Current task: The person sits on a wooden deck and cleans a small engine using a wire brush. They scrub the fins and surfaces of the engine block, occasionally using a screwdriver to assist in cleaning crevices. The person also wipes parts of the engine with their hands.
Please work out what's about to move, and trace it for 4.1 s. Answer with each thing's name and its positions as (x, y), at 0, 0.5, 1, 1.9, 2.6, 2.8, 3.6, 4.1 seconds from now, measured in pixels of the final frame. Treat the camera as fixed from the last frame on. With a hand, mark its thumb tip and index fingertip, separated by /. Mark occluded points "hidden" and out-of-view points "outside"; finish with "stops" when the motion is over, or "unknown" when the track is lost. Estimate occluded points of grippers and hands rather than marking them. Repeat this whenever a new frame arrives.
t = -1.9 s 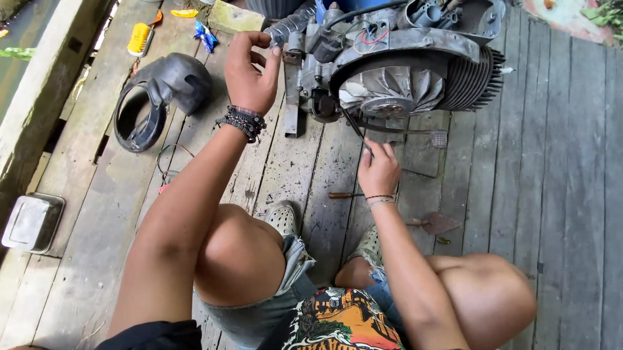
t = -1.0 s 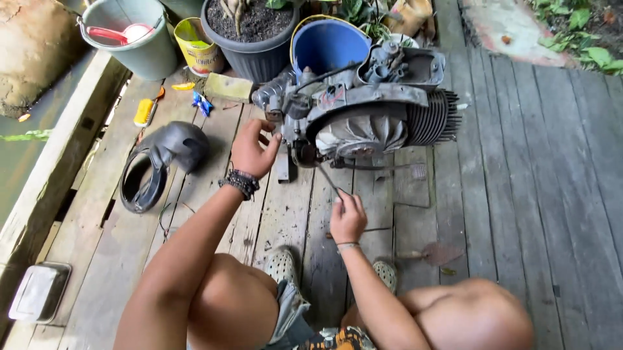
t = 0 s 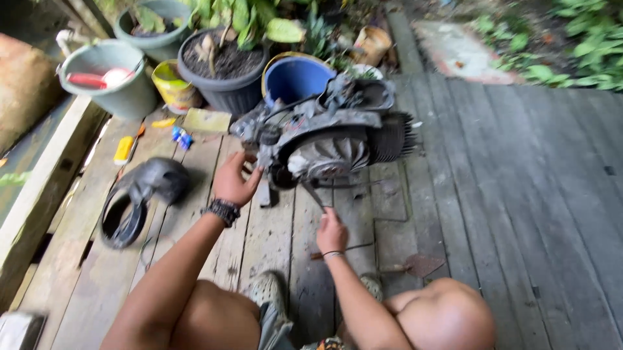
black wire brush: (316, 198) (310, 199) (302, 186) (319, 197) (322, 199) (305, 200) (311, 202) (307, 209)
left hand: (260, 166)/(255, 161) (254, 166)/(248, 161) (251, 165)/(245, 160) (254, 164)/(250, 162) (241, 154)/(240, 154) (241, 155)/(241, 157) (252, 161)/(248, 159) (248, 166)/(242, 163)
right hand: (325, 218)/(324, 209) (321, 214)/(318, 205) (313, 199)/(305, 189) (336, 212)/(331, 201) (338, 216)/(334, 205) (322, 209)/(319, 199) (324, 220)/(321, 211) (317, 219)/(316, 213)

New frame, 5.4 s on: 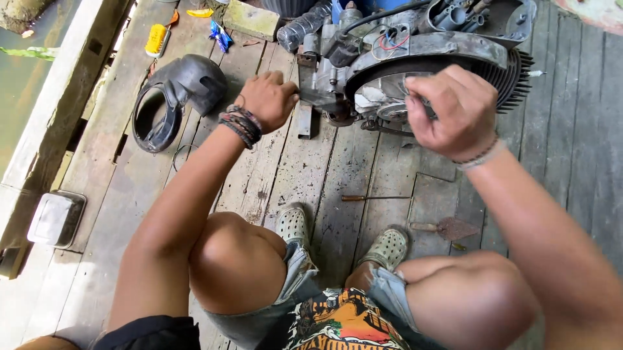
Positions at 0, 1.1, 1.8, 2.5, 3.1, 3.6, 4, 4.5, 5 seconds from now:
black wire brush: (313, 98) (317, 90) (307, 122) (303, 108) (306, 102) (315, 95) (316, 98) (324, 99) (318, 108)
left hand: (297, 100)/(292, 97) (299, 112)/(294, 121) (305, 143)/(297, 149) (295, 121)/(290, 131) (304, 112)/(308, 127) (303, 106)/(302, 107) (306, 101)/(300, 104) (325, 105)/(322, 120) (322, 122)/(329, 141)
right hand: (411, 97)/(410, 88) (409, 133)/(403, 125) (408, 141)/(402, 134) (400, 145)/(395, 137) (389, 140)/(384, 132) (387, 144)/(381, 135) (390, 144)/(384, 134) (384, 143)/(379, 134) (387, 148)/(381, 139)

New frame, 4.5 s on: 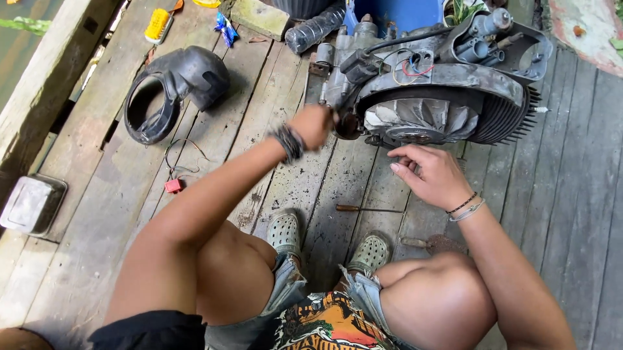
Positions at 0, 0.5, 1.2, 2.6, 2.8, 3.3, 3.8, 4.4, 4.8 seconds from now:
black wire brush: (337, 113) (329, 120) (333, 118) (452, 35) (448, 8) (451, 28) (488, 4) (483, 53) (435, 61)
left hand: (337, 119)/(332, 133) (332, 135)/(336, 154) (326, 133)/(330, 147) (383, 67)/(376, 60) (417, 83)/(374, 63) (379, 67)/(375, 38) (366, 52)/(357, 30) (400, 102)/(408, 79) (377, 76)/(390, 69)
right hand: (395, 166)/(391, 156) (397, 170)/(392, 161) (393, 169)/(387, 158) (485, 37)/(480, 37) outside (489, 18)/(488, 20) (523, 6)/(527, 3) (521, 39)/(522, 47) (480, 41)/(483, 41)

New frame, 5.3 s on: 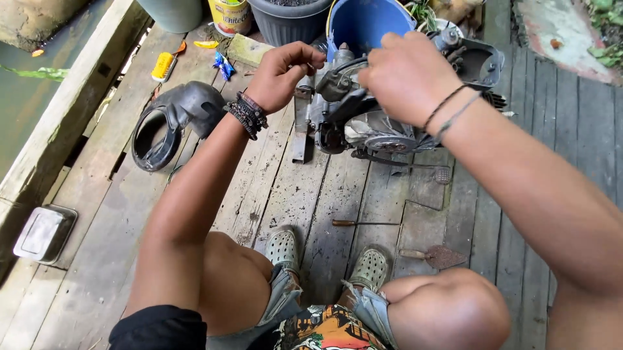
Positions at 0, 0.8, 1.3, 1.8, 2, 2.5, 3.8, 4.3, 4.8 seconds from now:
black wire brush: (349, 102) (338, 95) (342, 93) (355, 96) (354, 86) (356, 76) hidden (332, 94) (348, 77)
left hand: (303, 67)/(321, 60) (305, 86)/(316, 82) (312, 92)/(322, 89) (319, 98)/(323, 96) (321, 101)/(324, 99) (315, 92)/(318, 86) (322, 93)/(322, 90) (316, 93)/(315, 95) (312, 90)/(312, 91)
right hand: (382, 71)/(387, 80) (375, 60)/(377, 66) (372, 56)/(372, 64) (370, 64)/(386, 67) (384, 64)/(381, 74) (386, 34)/(385, 50) (345, 63)/(351, 73) (355, 72)/(357, 85) (374, 73)/(387, 74)

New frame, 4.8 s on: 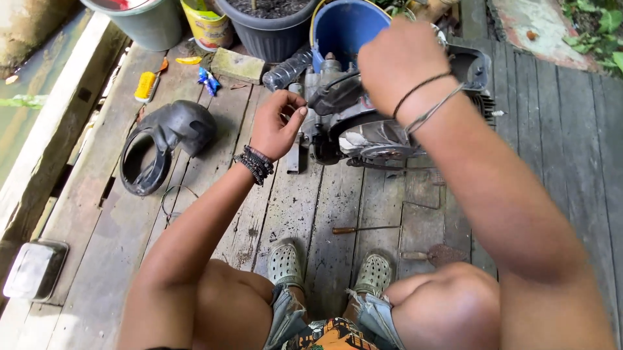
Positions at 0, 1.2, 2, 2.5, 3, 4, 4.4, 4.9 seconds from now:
black wire brush: (341, 94) (345, 101) (455, 101) (432, 93) (474, 93) (508, 101) (526, 126) (493, 124)
left hand: (305, 108)/(305, 109) (301, 109)/(300, 111) (339, 111)/(341, 96) (412, 109)/(407, 108) (410, 120)/(406, 114) (395, 135)/(392, 127) (401, 139)/(401, 126) (452, 154)/(478, 125)
right hand: (366, 89)/(379, 89) (397, 91)/(391, 103) (479, 118)/(478, 108) (460, 104)/(458, 100) (500, 104)/(496, 103) (520, 121)/(519, 121) (534, 150)/(539, 143) (505, 144)/(507, 139)

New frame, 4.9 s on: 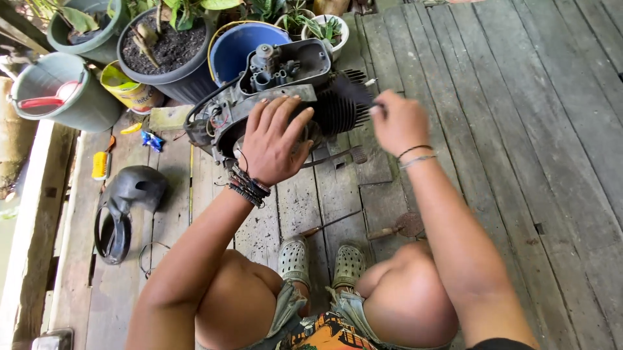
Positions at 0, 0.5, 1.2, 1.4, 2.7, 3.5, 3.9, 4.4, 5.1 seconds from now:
black wire brush: (360, 95) (401, 76) (373, 67) (347, 52) (358, 61) (376, 53) (384, 50) (359, 60) (360, 66)
left hand: (310, 140)/(310, 110) (301, 136)/(298, 114) (275, 138)/(268, 120) (274, 136)/(267, 121) (274, 132)/(267, 127) (274, 134)/(267, 127) (274, 133)/(268, 127) (274, 134)/(268, 130) (274, 137)/(268, 133)
right hand: (378, 109)/(379, 103) (405, 102)/(405, 96) (386, 86)/(387, 78) (386, 56)/(380, 49) (374, 73)/(374, 69) (394, 60)/(391, 54) (394, 54)/(391, 49) (371, 65)/(366, 60) (365, 73)/(363, 64)

